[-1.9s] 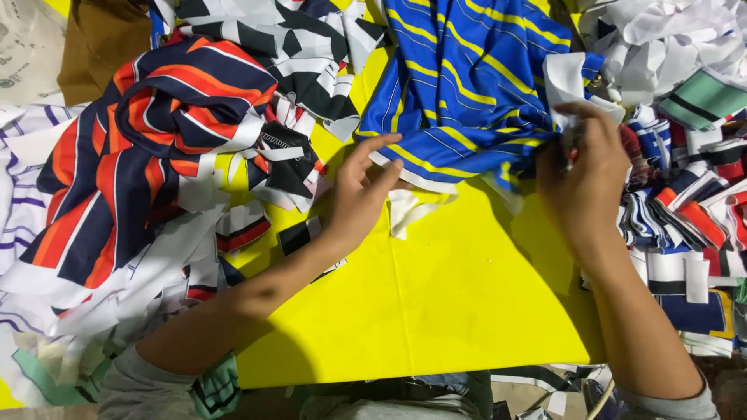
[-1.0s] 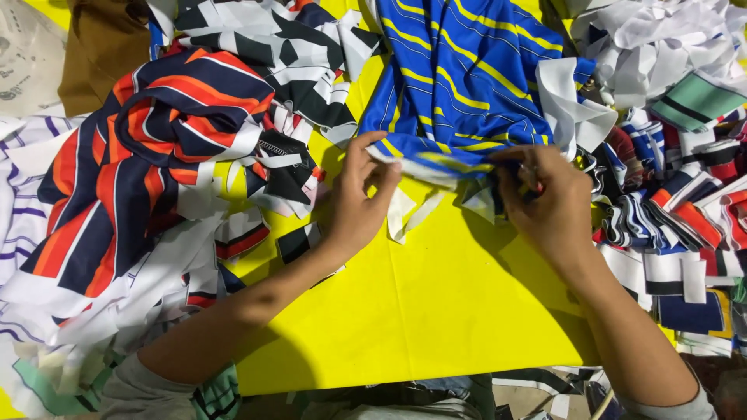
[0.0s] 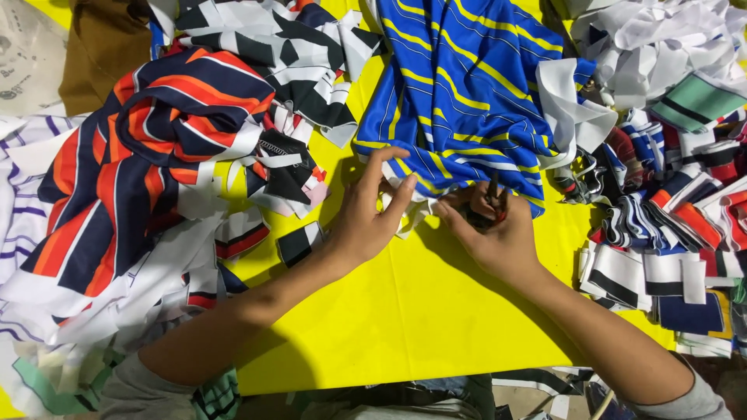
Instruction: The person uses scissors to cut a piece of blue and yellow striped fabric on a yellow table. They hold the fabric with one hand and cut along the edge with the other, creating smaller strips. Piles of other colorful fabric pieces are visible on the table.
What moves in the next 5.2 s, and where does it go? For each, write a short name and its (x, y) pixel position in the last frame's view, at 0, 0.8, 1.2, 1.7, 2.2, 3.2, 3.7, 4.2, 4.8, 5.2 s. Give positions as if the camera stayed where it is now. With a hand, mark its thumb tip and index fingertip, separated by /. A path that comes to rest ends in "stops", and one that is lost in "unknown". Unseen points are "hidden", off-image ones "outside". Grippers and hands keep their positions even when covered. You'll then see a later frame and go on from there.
blue and yellow striped fabric: (462, 103) (457, 113) (453, 115) stops
small red and black scissors: (496, 202) (484, 221) (455, 228) (445, 224) stops
left hand: (411, 184)/(408, 160) (419, 201)/(411, 159) (409, 195)/(409, 161) (415, 205)/(419, 159) (421, 212)/(427, 164) (424, 220)/(420, 163) (426, 222)/(422, 163) (425, 228)/(421, 171) (426, 233)/(422, 174) (429, 237)/(427, 177)
right hand: (433, 208)/(474, 228) (437, 215)/(437, 223) (455, 205)/(447, 249) (451, 206)/(450, 259) (447, 206)/(449, 260) (444, 208)/(444, 270) stops

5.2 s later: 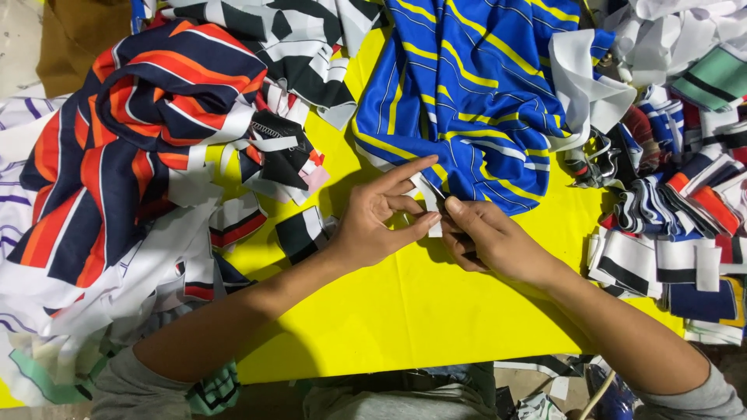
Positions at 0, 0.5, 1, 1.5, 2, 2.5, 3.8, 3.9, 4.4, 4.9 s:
small red and black scissors: (448, 207) (450, 208) (451, 208) (450, 208) (450, 209) (449, 209) (491, 187) (488, 188) (462, 212) (453, 209)
left hand: (435, 224)/(433, 160) (437, 229)/(438, 161) (436, 229)/(435, 162) (436, 231)/(437, 162) (438, 232)/(438, 162) (436, 230)/(436, 159) (428, 198)/(431, 166) (419, 184)/(422, 156) (421, 193)/(410, 133) (419, 194)/(404, 130)
right hand: (451, 199)/(450, 261) (452, 197)/(453, 260) (458, 196)/(456, 263) (456, 197)/(457, 263) (455, 198)/(454, 263) (455, 199)/(454, 261) (447, 218)/(479, 221) (468, 195)/(456, 216) (464, 201)/(469, 242) (455, 204)/(465, 243)

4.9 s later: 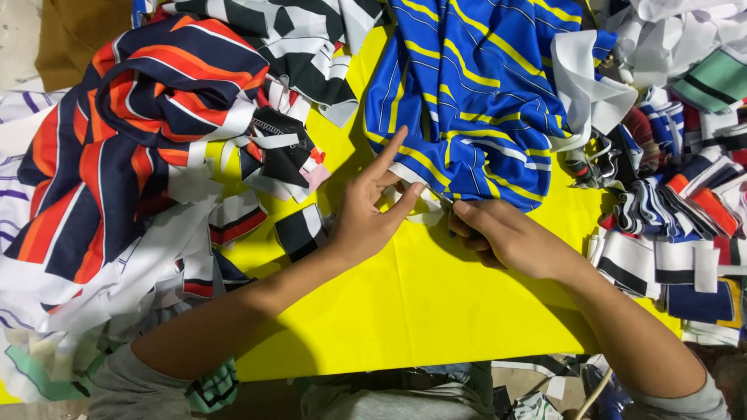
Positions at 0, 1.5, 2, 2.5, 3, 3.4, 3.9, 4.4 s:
left hand: (420, 193)/(406, 129) (429, 211)/(423, 135) (435, 217)/(426, 136) (436, 220)/(426, 135) stops
right hand: (456, 203)/(466, 243) (451, 204)/(456, 256) (452, 207)/(456, 260) (448, 208)/(455, 266) (449, 203)/(457, 258) stops

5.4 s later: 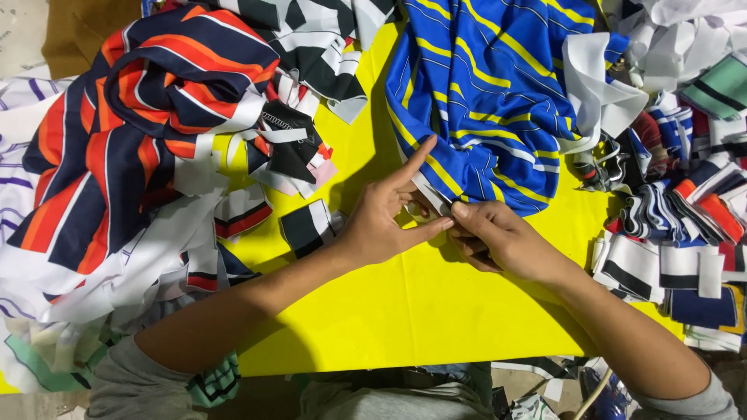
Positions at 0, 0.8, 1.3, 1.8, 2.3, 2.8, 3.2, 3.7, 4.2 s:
blue and yellow striped fabric: (477, 98) (477, 97) (478, 95) (480, 94) (485, 84) (494, 83) (483, 94) (482, 80) (484, 82)
small red and black scissors: (452, 209) (493, 192) (519, 181) (557, 173) (605, 155) (530, 179) (514, 206) (564, 156) (526, 183)
left hand: (450, 230)/(438, 138) (432, 202)/(427, 139) (428, 186)/(443, 135) (430, 186)/(439, 152) (438, 190)/(443, 163) (424, 169)/(421, 134) (418, 158)/(403, 114) (448, 185)/(436, 181) (433, 175)/(417, 162)
right hand: (454, 201)/(465, 253) (505, 185)/(483, 224) (444, 192)/(496, 199) (484, 168)/(530, 185) (541, 137)/(579, 155) (475, 197)/(513, 202) (477, 235)/(493, 233) (499, 169)/(543, 187) (470, 188)/(508, 211)

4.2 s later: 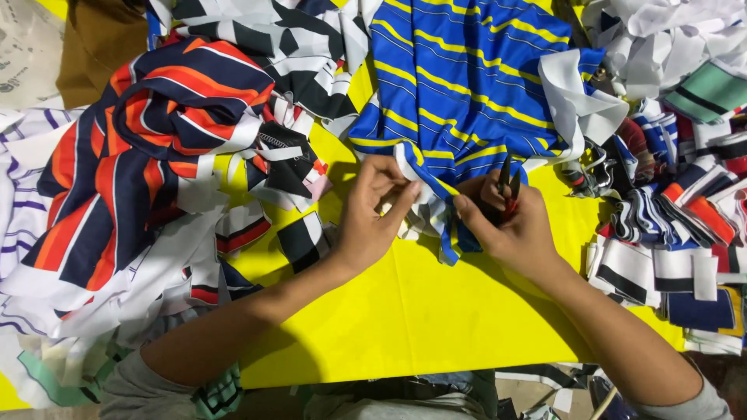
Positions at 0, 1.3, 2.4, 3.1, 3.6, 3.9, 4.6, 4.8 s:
small red and black scissors: (509, 192) (620, 123) (445, 217) (442, 221) (458, 212) (492, 199) stops
left hand: (419, 188)/(403, 176) (402, 174)/(398, 163) (418, 192)/(410, 146) (411, 189)/(405, 144) (408, 183)/(396, 136) (410, 182)/(405, 147) (430, 201)/(423, 153) (423, 196)/(425, 171)
right hand: (457, 199)/(493, 220) (584, 119)/(602, 118) (456, 203)/(446, 250) (453, 209)/(448, 270) (461, 202)/(446, 249) (429, 216)/(455, 191) (457, 197)/(479, 210) (456, 200)/(475, 212)

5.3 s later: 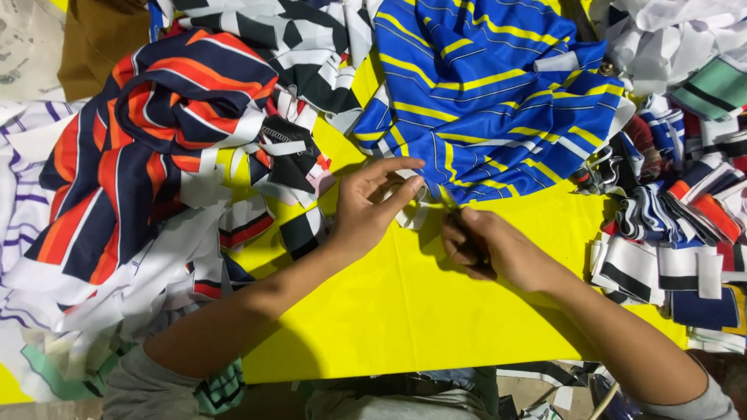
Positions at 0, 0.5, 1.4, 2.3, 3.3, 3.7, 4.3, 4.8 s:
left hand: (421, 182)/(424, 161) (417, 179)/(421, 160) (418, 184)/(425, 165) (417, 187)/(426, 166) (414, 186)/(420, 161) (410, 185)/(416, 164) (411, 180)/(401, 150) (415, 180)/(403, 154)
right hand: (468, 210)/(461, 248) (463, 208)/(454, 252) (459, 202)/(464, 248) (455, 205)/(462, 256) (460, 203)/(462, 252) (459, 208)/(462, 255) (469, 192)/(463, 237) (472, 190)/(464, 238)

